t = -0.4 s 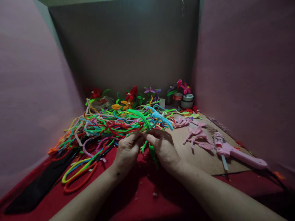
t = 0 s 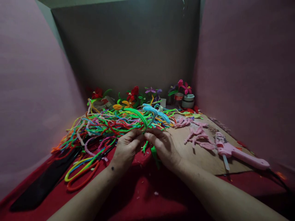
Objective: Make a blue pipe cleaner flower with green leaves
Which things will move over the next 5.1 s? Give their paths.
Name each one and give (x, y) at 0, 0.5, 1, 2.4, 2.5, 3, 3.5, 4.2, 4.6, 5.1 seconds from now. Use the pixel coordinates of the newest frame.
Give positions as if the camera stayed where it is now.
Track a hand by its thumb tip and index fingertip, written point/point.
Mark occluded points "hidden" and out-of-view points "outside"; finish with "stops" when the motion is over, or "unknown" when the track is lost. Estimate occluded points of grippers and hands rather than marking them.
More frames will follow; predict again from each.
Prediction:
left hand: (146, 135)/(143, 140) (144, 135)/(142, 141) (143, 138)/(144, 142) (148, 141)/(147, 146) (147, 143)/(148, 145) (146, 136)/(142, 145) (144, 136)/(145, 144) (146, 136)/(147, 143) (147, 138)/(148, 146) (145, 137)/(143, 146)
right hand: (147, 135)/(142, 136) (146, 136)/(145, 132) (145, 138)/(143, 137) (148, 135)/(147, 136) (147, 136)/(146, 135) (147, 136)/(145, 140) (145, 137)/(147, 135) (146, 134)/(139, 142) unknown

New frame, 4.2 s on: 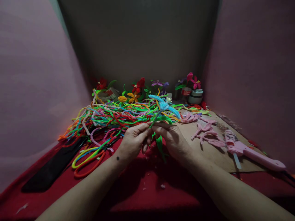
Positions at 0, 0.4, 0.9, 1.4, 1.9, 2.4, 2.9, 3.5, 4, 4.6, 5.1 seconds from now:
left hand: (154, 128)/(154, 136) (155, 130)/(156, 139) (152, 130)/(150, 138) (153, 129)/(151, 136) (151, 133)/(151, 136) (153, 128)/(149, 135) (151, 133)/(154, 135) (153, 128)/(152, 133) (154, 135)/(155, 136) (154, 130)/(153, 136) (152, 130)/(153, 136)

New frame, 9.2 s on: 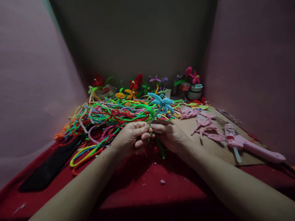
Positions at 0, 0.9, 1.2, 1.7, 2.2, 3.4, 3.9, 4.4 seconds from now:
blue pipe cleaner flower with green leaves: (156, 113) (158, 110) (158, 110) (160, 113) (157, 109) (155, 112) (157, 110) (162, 113)

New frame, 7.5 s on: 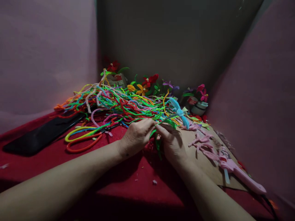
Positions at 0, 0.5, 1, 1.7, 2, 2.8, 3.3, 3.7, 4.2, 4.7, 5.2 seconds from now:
blue pipe cleaner flower with green leaves: (169, 118) (168, 115) (170, 114) (172, 116) (172, 115) (174, 115) (171, 114) (162, 118) (158, 117) (160, 115) (156, 116)
left hand: (155, 127)/(156, 131) (159, 126)/(156, 131) (159, 127)/(157, 133) (154, 128)/(155, 132) (157, 127)/(156, 131) (160, 128)/(157, 134) (158, 120)/(155, 124) (160, 128)/(154, 131) (157, 127)/(153, 133) (161, 130)/(159, 130) (159, 127)/(157, 131)

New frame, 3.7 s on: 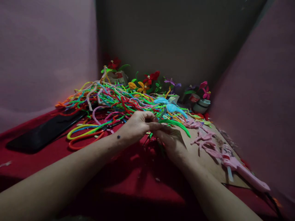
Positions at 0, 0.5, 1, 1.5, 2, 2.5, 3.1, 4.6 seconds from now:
blue pipe cleaner flower with green leaves: (165, 115) (160, 114) (162, 112) (159, 113) (163, 114) (157, 113) (152, 115) (151, 124)
left hand: (162, 125)/(156, 128) (160, 125)/(156, 130) (164, 127)/(162, 127) (162, 124)/(160, 128) (160, 121)/(158, 122) (160, 126)/(152, 127) (154, 125)/(149, 128) unknown
right hand: (154, 129)/(152, 133) (150, 134)/(148, 131) (155, 130)/(153, 132) (152, 132)/(148, 136) (153, 135)/(148, 136) (154, 130)/(151, 143) (152, 133)/(150, 141) (152, 140)/(147, 142)

